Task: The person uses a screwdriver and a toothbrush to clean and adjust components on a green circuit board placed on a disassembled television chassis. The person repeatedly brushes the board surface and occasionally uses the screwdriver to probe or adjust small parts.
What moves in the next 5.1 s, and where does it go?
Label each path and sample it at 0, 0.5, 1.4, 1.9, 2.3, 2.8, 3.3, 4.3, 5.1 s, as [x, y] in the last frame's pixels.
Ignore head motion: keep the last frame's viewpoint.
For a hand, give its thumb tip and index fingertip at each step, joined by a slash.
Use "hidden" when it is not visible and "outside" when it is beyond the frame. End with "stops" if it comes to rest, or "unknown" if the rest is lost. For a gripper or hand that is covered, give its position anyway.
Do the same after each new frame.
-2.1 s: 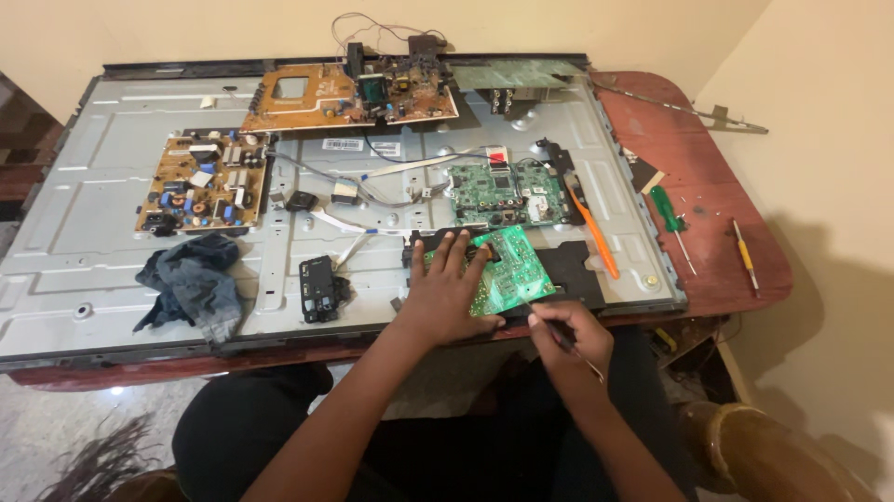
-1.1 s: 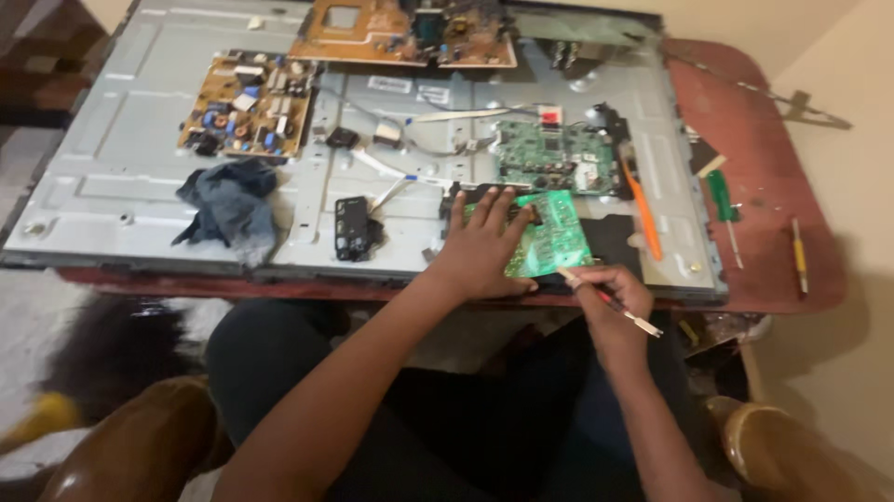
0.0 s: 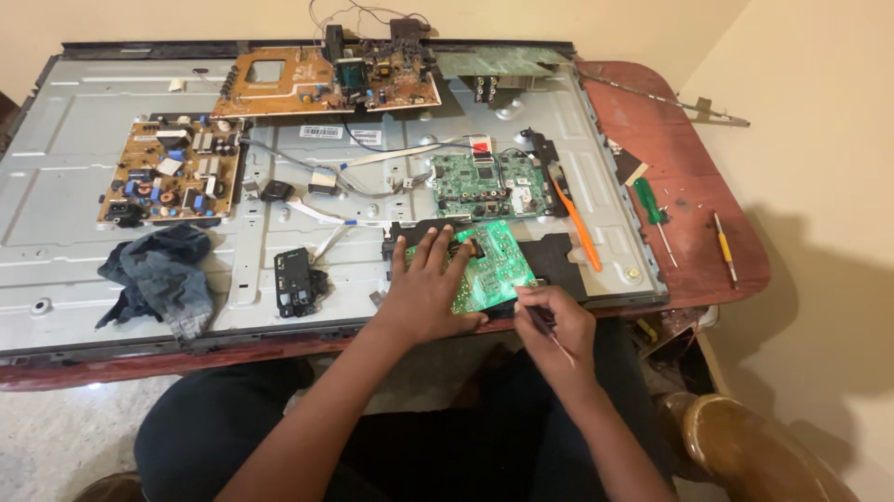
red and black double-ended screwdriver tool: [545, 326] [548, 298] [534, 264] [540, 266] [601, 283] [562, 232] [541, 238] [544, 240] [558, 232]
left hand: [481, 323]/[466, 240] [481, 324]/[466, 240] [476, 324]/[470, 242] [475, 324]/[476, 243] [473, 316]/[469, 240] [486, 323]/[469, 239] [475, 278]/[459, 239] [475, 275]/[450, 246] [474, 277]/[448, 262]
right hand: [522, 309]/[528, 299] [530, 296]/[532, 287] [518, 290]/[511, 284] [531, 299]/[521, 293] [554, 293]/[556, 277] [526, 234]/[537, 220] [507, 238]/[514, 228] [514, 237]/[520, 231] [527, 232]/[532, 236]

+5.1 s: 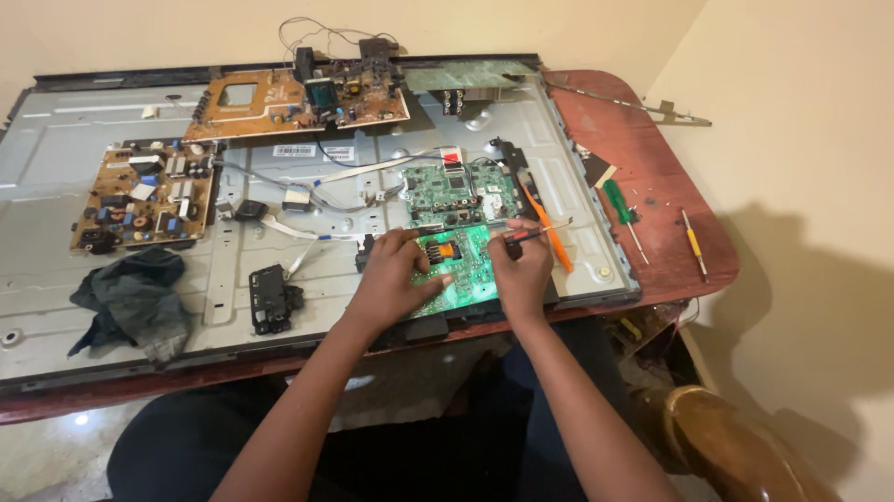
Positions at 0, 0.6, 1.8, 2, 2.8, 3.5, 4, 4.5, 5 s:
red and black double-ended screwdriver tool: [524, 234] [537, 259] [523, 256] [524, 256] [540, 259] [537, 286] [537, 287] [566, 305] [486, 300]
left hand: [444, 283]/[418, 270] [436, 272]/[419, 266] [444, 273]/[424, 266] [444, 274]/[426, 266] [445, 277]/[425, 269] [446, 280]/[427, 272] [443, 278]/[423, 272] [430, 266]/[401, 217] [435, 328]/[393, 244]
right hand: [494, 236]/[499, 239] [507, 267]/[521, 258] [497, 277]/[508, 274] [497, 278]/[510, 276] [511, 275]/[525, 279] [506, 291]/[519, 290] [506, 292]/[518, 289] [525, 291]/[526, 276] [459, 289]/[470, 270]

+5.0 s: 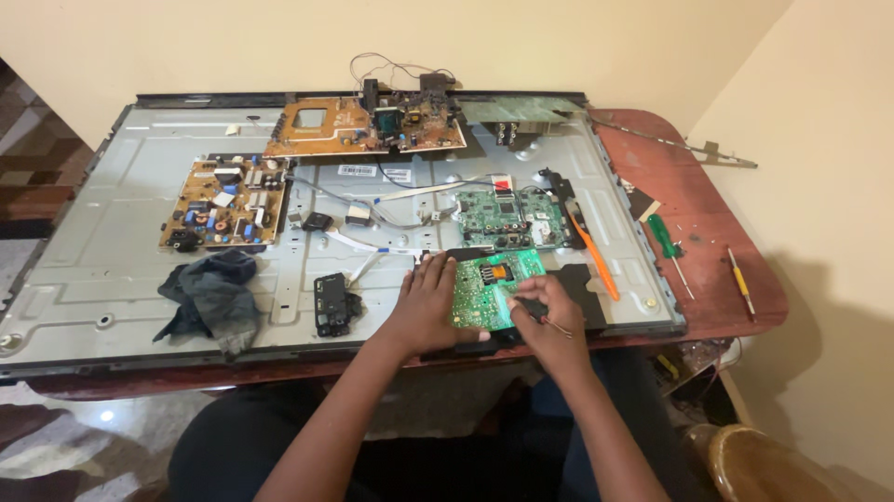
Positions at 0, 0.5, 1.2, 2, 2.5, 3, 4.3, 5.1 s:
red and black double-ended screwdriver tool: [538, 317] [514, 330] [506, 332] [485, 347] [494, 348] [498, 341] [515, 330] [532, 326]
left hand: [485, 339]/[449, 257] [478, 339]/[450, 258] [480, 299]/[460, 244] [485, 284]/[485, 304] [481, 284]/[480, 308] [487, 287]/[487, 310] [517, 339]/[577, 319] [491, 268]/[564, 312]
right hand: [512, 303]/[523, 287] [484, 356]/[502, 299] [491, 340]/[504, 294] [458, 372]/[472, 335] [466, 409]/[484, 342] [476, 377]/[488, 342] [517, 347]/[508, 342] [545, 313]/[539, 294]

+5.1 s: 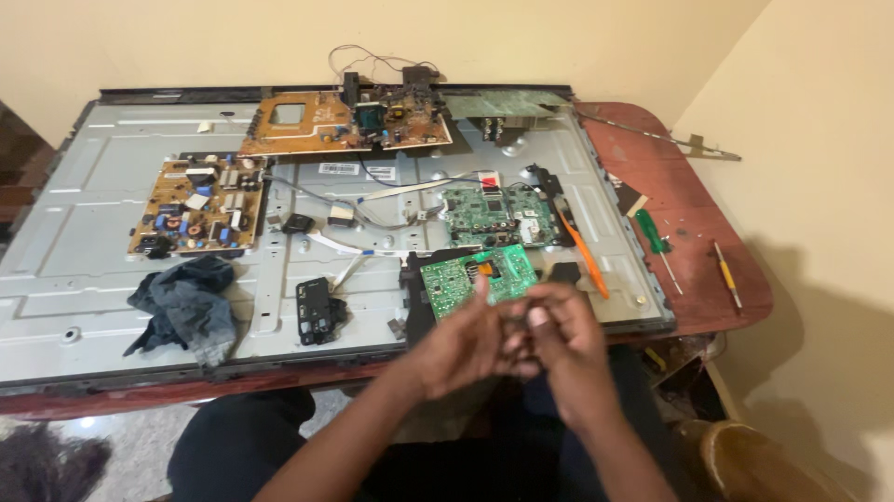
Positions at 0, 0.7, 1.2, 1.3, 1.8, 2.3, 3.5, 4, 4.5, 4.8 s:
red and black double-ended screwdriver tool: [522, 326] [545, 320] [609, 286] [634, 291] [618, 261] [562, 339] [560, 368] [565, 370] [579, 383] [586, 383]
orange toothbrush: [587, 254] [587, 254] [587, 254] [587, 254] [585, 245] [511, 308] [516, 328] [522, 309] [529, 337] [532, 337]
left hand: [480, 269]/[555, 311] [438, 340]/[431, 248] [414, 241]/[416, 230] [399, 254]/[415, 236] [471, 343]/[437, 247] [471, 339]/[438, 255] [464, 334]/[437, 253] stops
right hand: [535, 313]/[529, 293] [527, 314]/[520, 296] [600, 281]/[606, 268] [654, 271]/[647, 274] [599, 265]/[605, 244] [536, 337]/[533, 319] [543, 383]/[534, 345] [553, 369]/[544, 322] [558, 388]/[552, 352] [566, 390]/[559, 352]

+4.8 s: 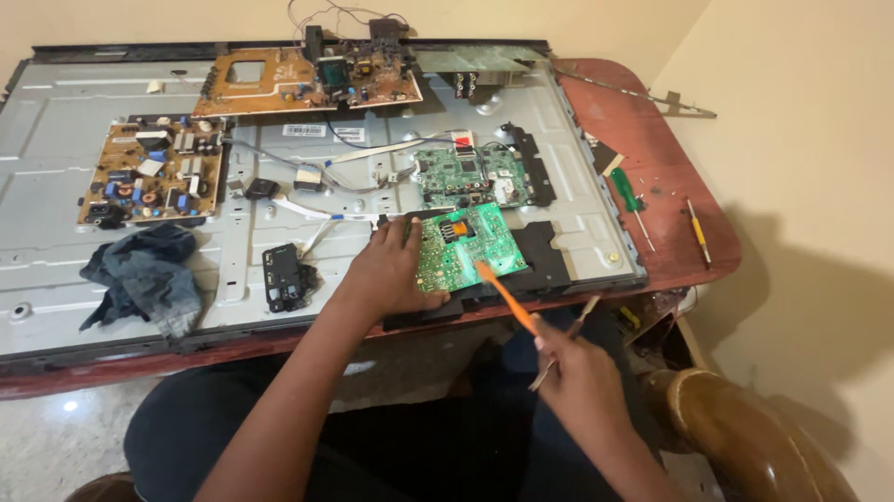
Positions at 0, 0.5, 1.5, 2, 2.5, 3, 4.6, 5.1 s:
green circuit board with orange transformer: [464, 248] [464, 248] [430, 215] [350, 165] [343, 145] [353, 154] hidden hidden
red and black double-ended screwdriver tool: [564, 344] [560, 351] [587, 352] [529, 369] [514, 317] [573, 306] [510, 314] [420, 414]
orange toothbrush: [511, 301] [506, 308] [551, 294] [484, 320] [478, 280] [561, 259] [455, 289] [370, 372]
left hand: [444, 300]/[412, 219] [446, 301]/[413, 218] [426, 253]/[365, 199] [350, 209]/[254, 166] [324, 193]/[252, 167] [337, 202]/[279, 165] unknown
right hand: [544, 352]/[538, 315] [538, 351]/[536, 324] [558, 352]/[563, 313] [522, 375]/[517, 335] [506, 340]/[497, 289] [562, 306]/[560, 271] [503, 319]/[479, 294] [369, 466]/[383, 391]

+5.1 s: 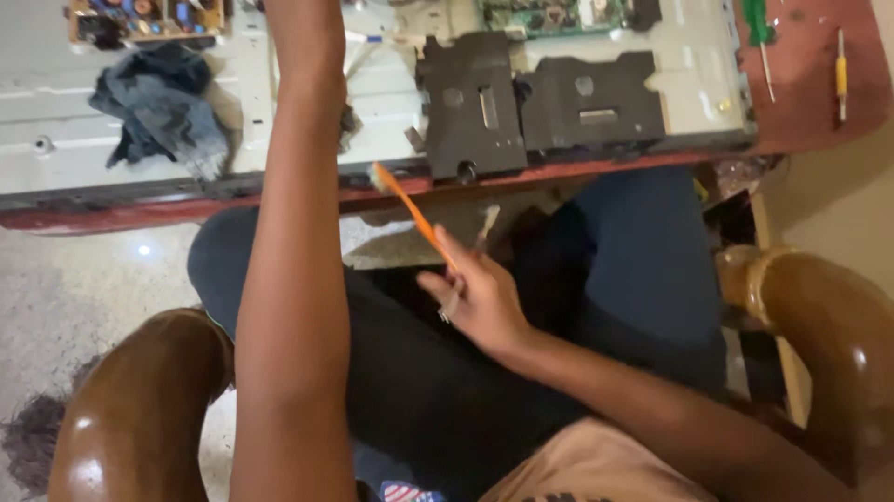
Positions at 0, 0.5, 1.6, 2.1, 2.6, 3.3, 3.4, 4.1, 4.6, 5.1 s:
green circuit board with orange transformer: hidden [405, 9] [521, 87] [520, 87] [527, 87] [526, 82] [528, 83] [526, 80] [520, 83] [525, 91]
red and black double-ended screwdriver tool: [469, 265] [615, 230] [605, 169] [611, 187] [618, 128] [656, 111] [626, 150] [621, 213] [609, 180] [549, 144]
orange toothbrush: [418, 218] [581, 167] [558, 108] [563, 131] [583, 71] [612, 68] [589, 89] [572, 152] [565, 123] [514, 83]
right hand: [415, 308]/[431, 239] [575, 225]/[594, 186] [571, 189]/[566, 143] [590, 200]/[585, 155] [594, 133]/[595, 92] [620, 132]/[616, 90] [616, 141]/[610, 94] [591, 235]/[591, 188] [569, 215]/[561, 165] [532, 143]/[524, 102]

